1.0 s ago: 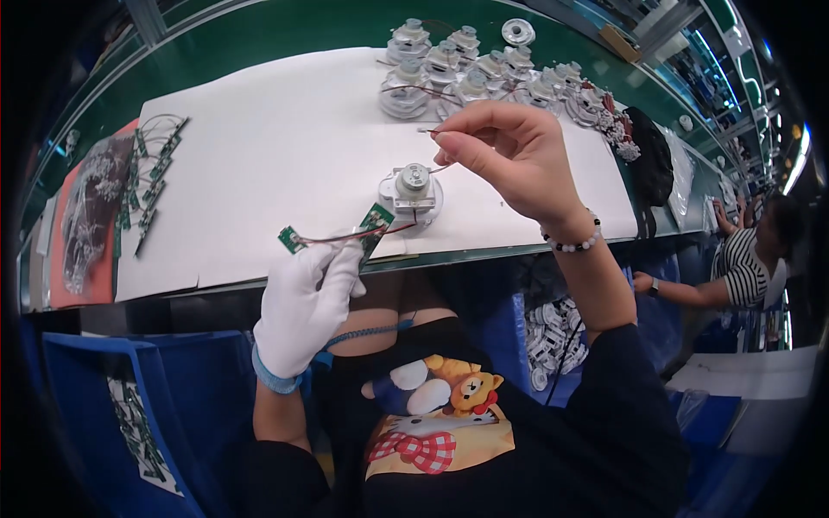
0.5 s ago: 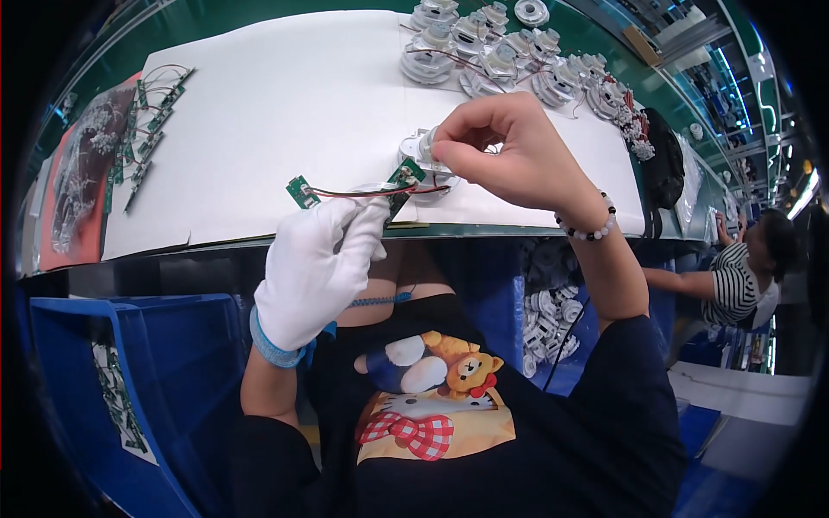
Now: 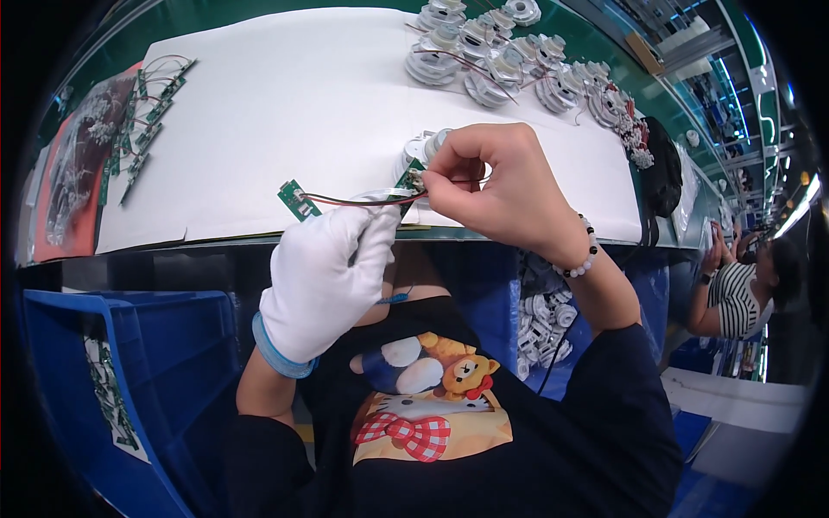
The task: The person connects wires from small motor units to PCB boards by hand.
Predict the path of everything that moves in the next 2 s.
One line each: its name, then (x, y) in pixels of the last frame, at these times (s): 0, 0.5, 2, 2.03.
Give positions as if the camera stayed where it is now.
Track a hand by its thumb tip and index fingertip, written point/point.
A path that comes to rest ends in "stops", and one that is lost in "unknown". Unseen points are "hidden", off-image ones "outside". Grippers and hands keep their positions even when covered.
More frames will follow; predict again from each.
white motor unit with wires: (422, 155) (422, 155) outside outside
pair of green circuit boards joined by wires: (409, 183) (411, 191) outside outside
left hand: (387, 223)/(384, 228) (381, 244)/(390, 225) outside outside
right hand: (431, 182)/(440, 183) (433, 184)/(433, 168) (445, 147)/(440, 142) (442, 148)/(438, 142)

